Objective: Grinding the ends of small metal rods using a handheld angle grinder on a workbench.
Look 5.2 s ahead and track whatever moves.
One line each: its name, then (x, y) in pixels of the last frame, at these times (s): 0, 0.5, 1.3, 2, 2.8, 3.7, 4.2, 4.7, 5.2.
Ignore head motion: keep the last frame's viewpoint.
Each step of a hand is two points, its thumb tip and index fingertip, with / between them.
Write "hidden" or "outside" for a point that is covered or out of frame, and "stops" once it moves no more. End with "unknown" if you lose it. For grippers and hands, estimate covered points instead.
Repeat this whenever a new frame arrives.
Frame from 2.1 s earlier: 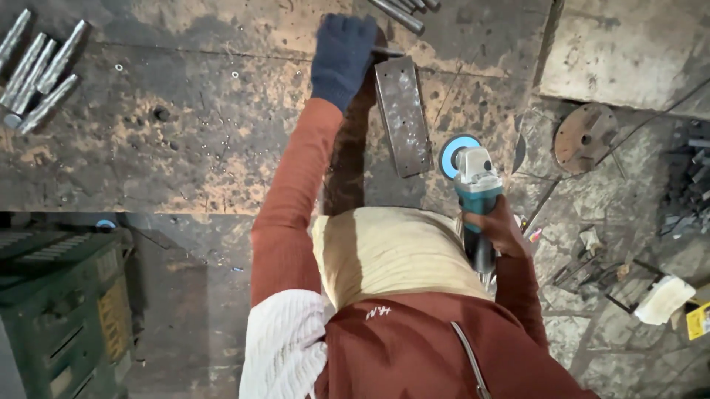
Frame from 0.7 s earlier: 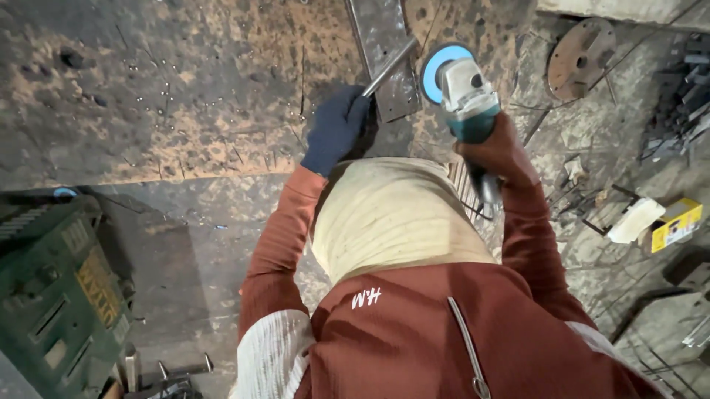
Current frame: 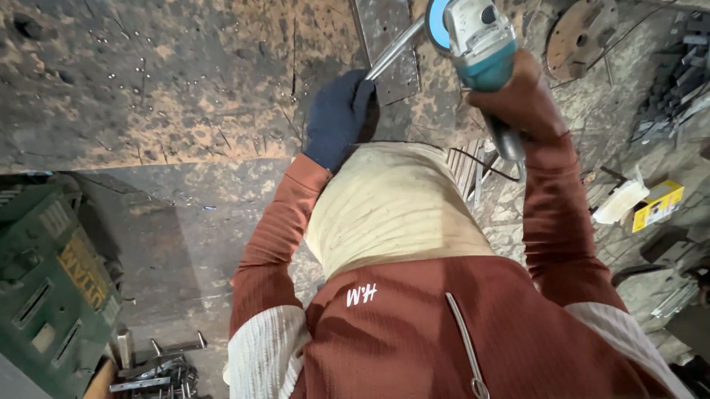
teal angle grinder with blue disc: (486, 60) (487, 51) (438, 73) (454, 54) (462, 44) (471, 49) (458, 43) (477, 50) (463, 57)
small shiny metal rod: (394, 51) (394, 56) (381, 73) (386, 65) (387, 65) (389, 61) (389, 64) (393, 63) (392, 70)
left hand: (369, 82)/(368, 76) (375, 84)/(370, 75) (376, 85)/(370, 77) (378, 87)/(368, 87) (376, 88)/(370, 90) (376, 88)/(368, 89) (379, 90)/(370, 88) (377, 91)/(368, 87) (385, 99)/(371, 90)
right hand: (473, 99)/(498, 58) (475, 84)/(474, 76) (440, 105)/(444, 57) (447, 92)/(458, 38) (450, 83)/(456, 27) (462, 90)/(479, 46) (447, 80)/(453, 37) (470, 88)/(494, 42) (459, 101)/(476, 54)

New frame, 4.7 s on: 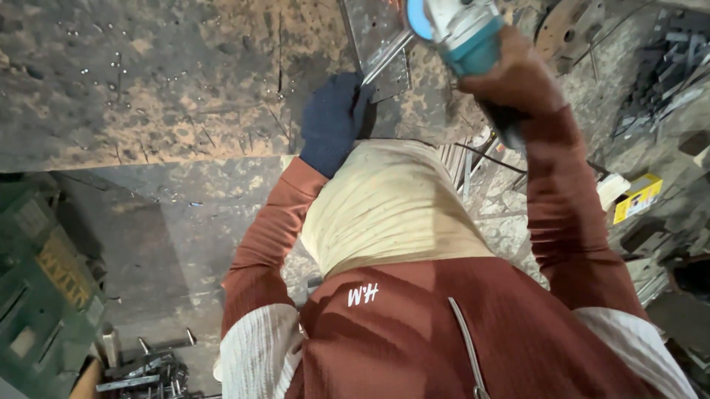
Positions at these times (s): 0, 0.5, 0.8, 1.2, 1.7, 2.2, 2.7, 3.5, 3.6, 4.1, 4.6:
teal angle grinder with blue disc: (470, 47) (456, 54) (459, 52) (448, 62) (471, 43) (484, 85) (441, 106) (435, 109) (436, 108) (438, 110) (445, 96)
small shiny metal rod: (386, 59) (385, 66) (385, 63) (380, 67) (387, 54) (392, 45) (379, 59) (375, 69) (377, 67) (381, 58) (382, 56)
right hand: (463, 85)/(488, 38) (452, 99)/(469, 50) (453, 92)/(472, 53) (441, 103)/(452, 60) (462, 81)/(483, 41) (469, 119)/(472, 89) (433, 137)/(446, 97) (429, 140)/(437, 95) (431, 139)/(450, 91) (434, 143)/(461, 85) (437, 128)/(452, 87)

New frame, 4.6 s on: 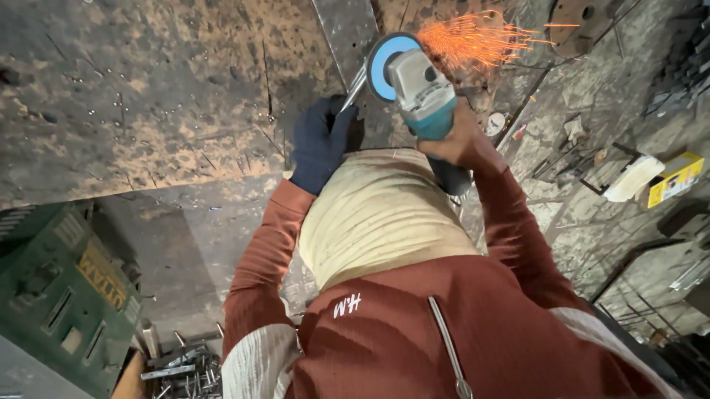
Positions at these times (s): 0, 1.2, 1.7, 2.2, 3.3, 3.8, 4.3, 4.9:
teal angle grinder with blue disc: (428, 111) (431, 101) (443, 94) (455, 95) (428, 24) (420, 25) (430, 14) (426, 34)
small shiny metal rod: (358, 82) (357, 80) (362, 64) (348, 56) (346, 53) (351, 50) (350, 47) (344, 54)
left hand: (350, 110)/(345, 107) (350, 105)/(345, 106) (341, 102)/(343, 114) (324, 92)/(332, 99) (330, 82)/(334, 85) (335, 81)/(334, 77) (333, 80)/(336, 81) (330, 77)/(340, 94)
right hand: (421, 143)/(435, 101) (423, 139)/(427, 103) (430, 131)/(441, 87) (442, 130)/(459, 87) (424, 70)/(442, 8) (416, 68)/outside (421, 60)/outside (413, 76)/(437, 12)

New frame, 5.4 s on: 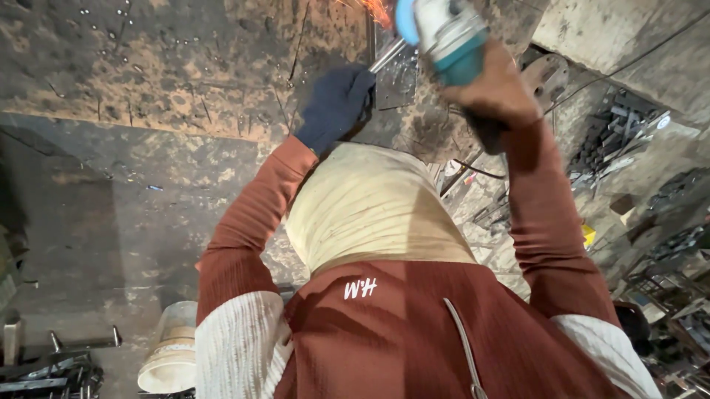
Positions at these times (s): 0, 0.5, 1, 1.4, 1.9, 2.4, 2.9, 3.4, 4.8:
teal angle grinder with blue disc: (457, 55) (457, 58) (449, 72) (479, 47) (506, 31) (465, 122) (458, 115) (441, 121) (443, 126)
small shiny metal rod: (387, 57) (386, 56) (381, 62) (392, 48) (398, 44) (391, 42) (394, 46) (389, 60) (406, 39)
left hand: (370, 73)/(370, 88) (366, 71)/(370, 85) (365, 72)/(371, 92) (365, 70)/(370, 90) (363, 69)/(372, 91) (353, 65)/(370, 83) (357, 71)/(364, 87) (364, 76)/(363, 62) (365, 75)/(364, 84)
right hand: (441, 89)/(463, 34) (438, 92)/(453, 34) (430, 91)/(431, 78) (461, 88)/(500, 33) (487, 72)/(527, 19) (449, 151)/(459, 125) (443, 143)/(472, 113) (427, 151)/(444, 122) (428, 156)/(442, 122)

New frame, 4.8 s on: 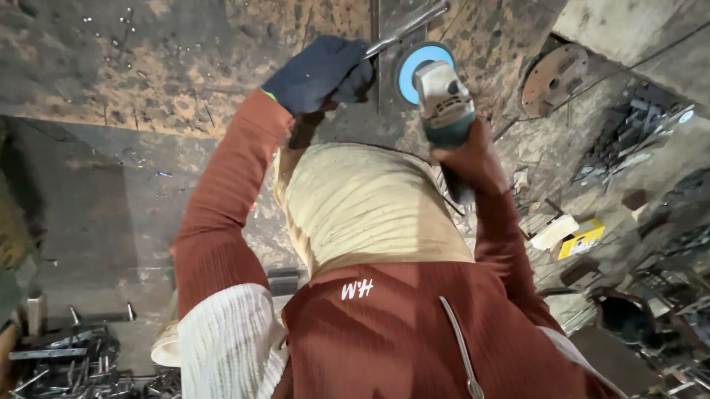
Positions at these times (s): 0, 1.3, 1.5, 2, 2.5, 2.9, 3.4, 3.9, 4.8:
teal angle grinder with blue disc: (447, 119) (429, 120) (430, 119) (434, 116) (444, 132) (433, 122) (428, 118) (427, 115) (438, 117)
small shiny metal rod: (406, 30) (375, 67) (377, 64) (395, 42) (386, 57) (376, 71) (369, 71) (369, 69) (382, 67)
left hand: (362, 69)/(362, 78) (367, 79)/(370, 72) (366, 76)/(365, 70) (357, 60)/(362, 83) (367, 74)/(362, 64) (365, 84)/(364, 71) (359, 76)/(359, 80) (354, 67)/(359, 95) (374, 78)/(370, 62)
right hand: (431, 151)/(446, 114) (419, 151)/(432, 111) (419, 150)/(431, 110) (421, 146)/(439, 108) (431, 158)/(444, 123) (420, 151)/(440, 113) (416, 148)/(434, 104) (416, 144)/(427, 104) (427, 147)/(445, 111)

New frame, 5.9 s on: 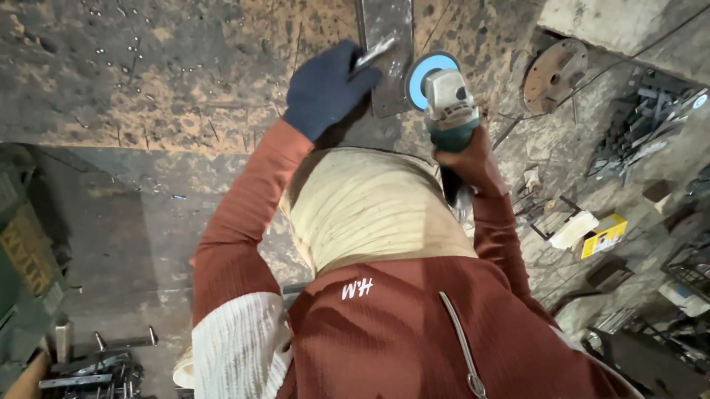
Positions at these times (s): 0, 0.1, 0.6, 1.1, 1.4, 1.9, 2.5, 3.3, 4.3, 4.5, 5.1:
teal angle grinder with blue disc: (451, 125) (454, 128) (456, 127) (468, 113) (473, 84) (470, 77) (463, 73) (475, 68) (453, 82) (466, 75) (493, 69)
small shiny metal rod: (374, 54) (376, 45) (282, 70) (393, 51) (395, 57) (395, 64) (395, 68) (392, 67) (383, 73) (391, 69) (395, 57)
left hand: (378, 71)/(359, 63) (380, 58)/(359, 41) (263, 77)/(261, 65) (363, 64)/(364, 56) (371, 77)/(369, 58) (376, 86)/(374, 62) (379, 90)/(379, 67) (377, 87)/(373, 68) (374, 86)/(371, 72) (373, 90)/(369, 73) (368, 75)/(364, 86)
right hand: (435, 151)/(451, 118) (437, 157)/(452, 125) (441, 154)/(452, 131) (451, 142)/(459, 116) (459, 119)/(478, 89) (457, 113)/(474, 79) (452, 101)/(469, 70) (461, 101)/(492, 63) (448, 115)/(457, 76) (456, 112)/(467, 78) (474, 99)/(501, 65)

